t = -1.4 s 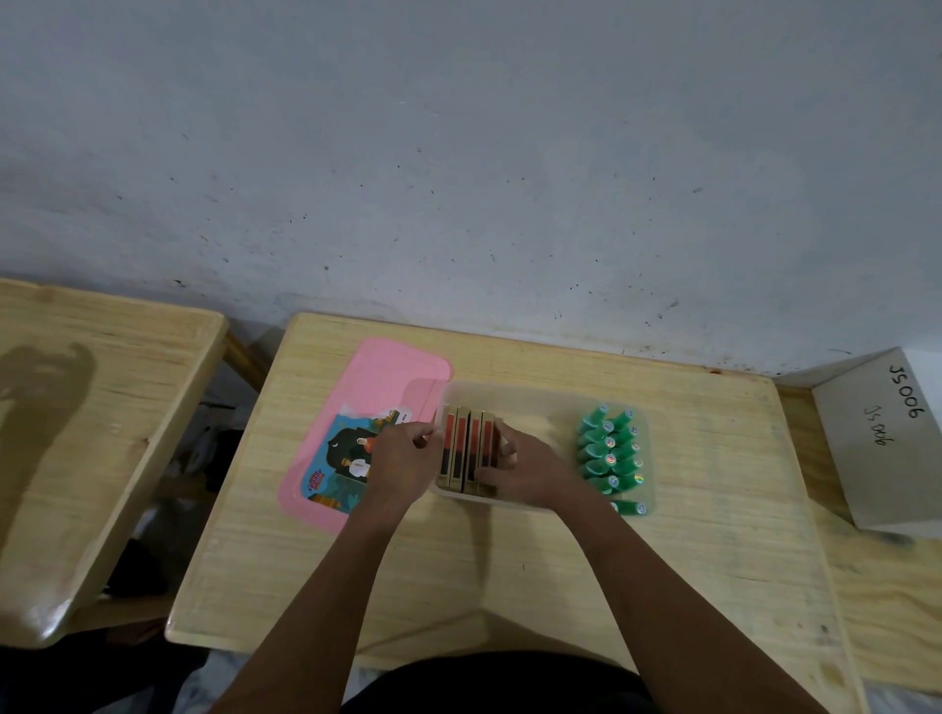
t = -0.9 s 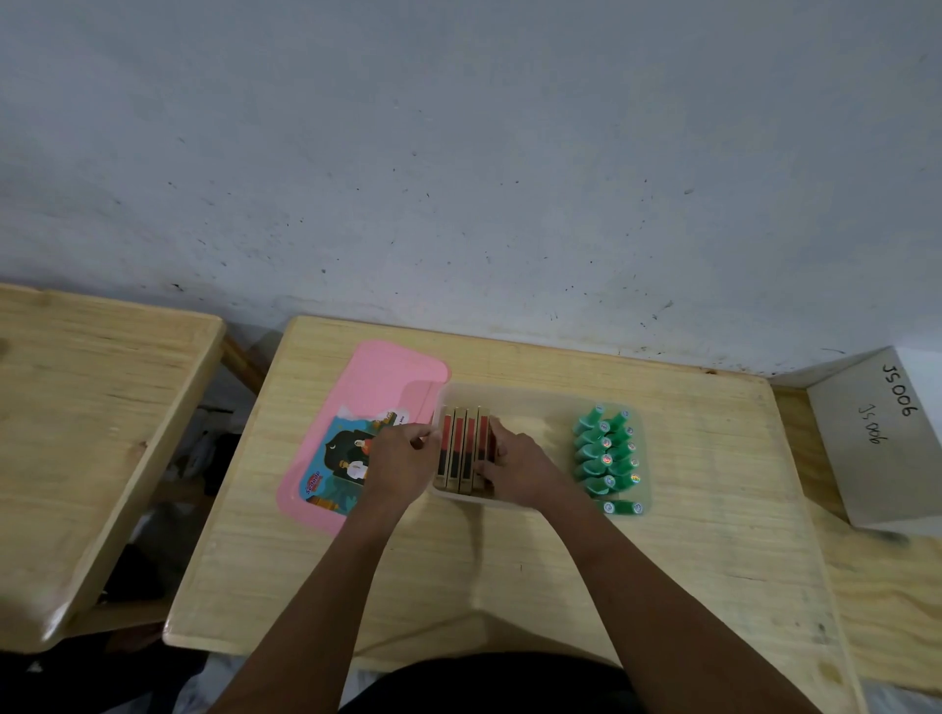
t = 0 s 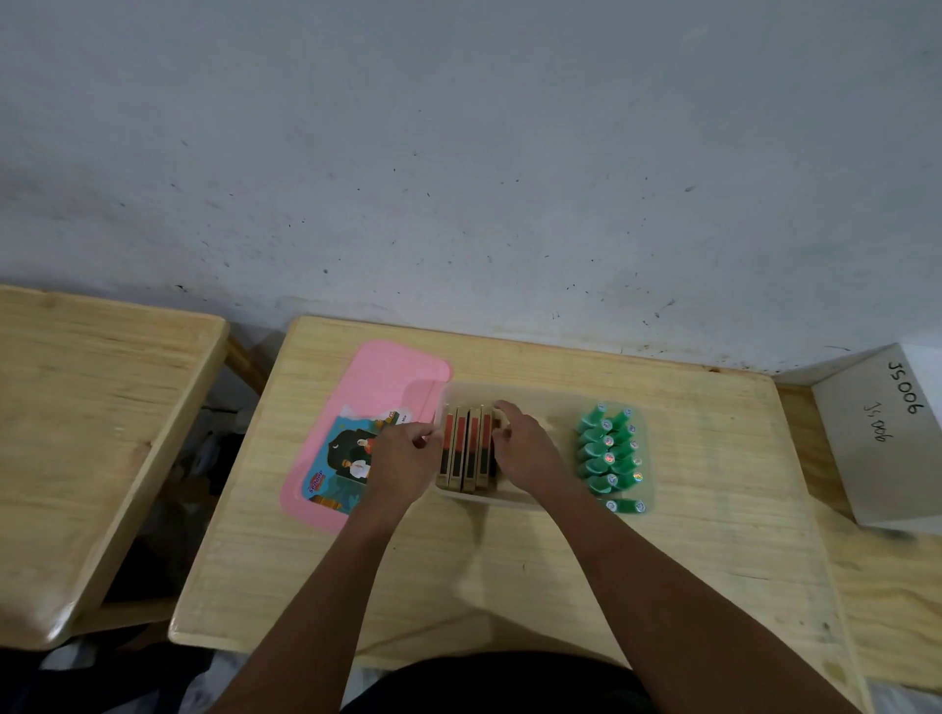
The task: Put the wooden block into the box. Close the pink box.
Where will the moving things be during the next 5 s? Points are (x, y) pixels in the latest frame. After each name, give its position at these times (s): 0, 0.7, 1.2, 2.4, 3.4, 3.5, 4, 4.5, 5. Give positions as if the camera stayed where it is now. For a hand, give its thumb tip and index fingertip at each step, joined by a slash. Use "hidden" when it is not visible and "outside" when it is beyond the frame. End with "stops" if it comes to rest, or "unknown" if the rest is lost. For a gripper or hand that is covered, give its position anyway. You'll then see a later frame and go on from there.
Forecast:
pink lid with picture sticker: (368, 433) (368, 433) (368, 433) (368, 433) (377, 438) (379, 438) (390, 441) (370, 384) (525, 442)
left hand: (438, 430)/(436, 423) (438, 429)/(436, 421) (438, 426)/(434, 419) (436, 426)/(434, 422) (351, 467)/(303, 457) (349, 470)/(302, 461) (349, 466)/(316, 465) (285, 370)/(294, 377) (437, 383)/(428, 367)
right hand: (496, 427)/(494, 401) (480, 431)/(486, 409) (476, 432)/(498, 408) (478, 426)/(480, 401) (446, 497)/(449, 493) (446, 496)/(449, 492) (447, 496)/(453, 494) (515, 397)/(515, 376) (656, 402)/(633, 402)

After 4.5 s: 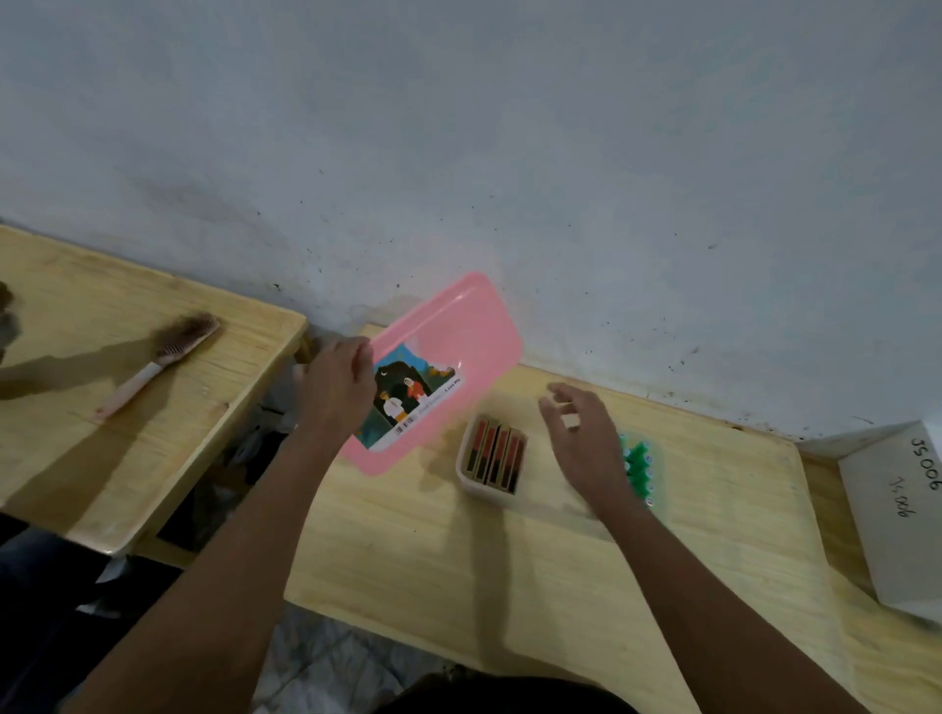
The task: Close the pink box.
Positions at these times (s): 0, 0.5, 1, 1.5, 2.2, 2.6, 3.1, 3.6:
pink lid with picture sticker: (424, 371) (549, 443) (563, 481) (568, 461) (563, 458) (564, 461) (576, 416) (576, 392)
clear plastic box: (556, 474) (556, 474) hidden hidden hidden (552, 487) (564, 444) (564, 420)
left hand: (362, 345)/(365, 355) (480, 377)/(473, 367) (488, 433)/(484, 427) (497, 410)/(480, 394) (509, 410)/(501, 385) (480, 407)/(469, 403) (496, 370)/(497, 399) (501, 351)/(503, 379)
right hand: (544, 400)/(546, 386) (670, 422)/(649, 422) (668, 491)/(647, 511) (661, 473)/(666, 455) (637, 453)/(652, 432) (646, 449)/(657, 453) (653, 424)/(644, 414) (651, 400)/(639, 394)

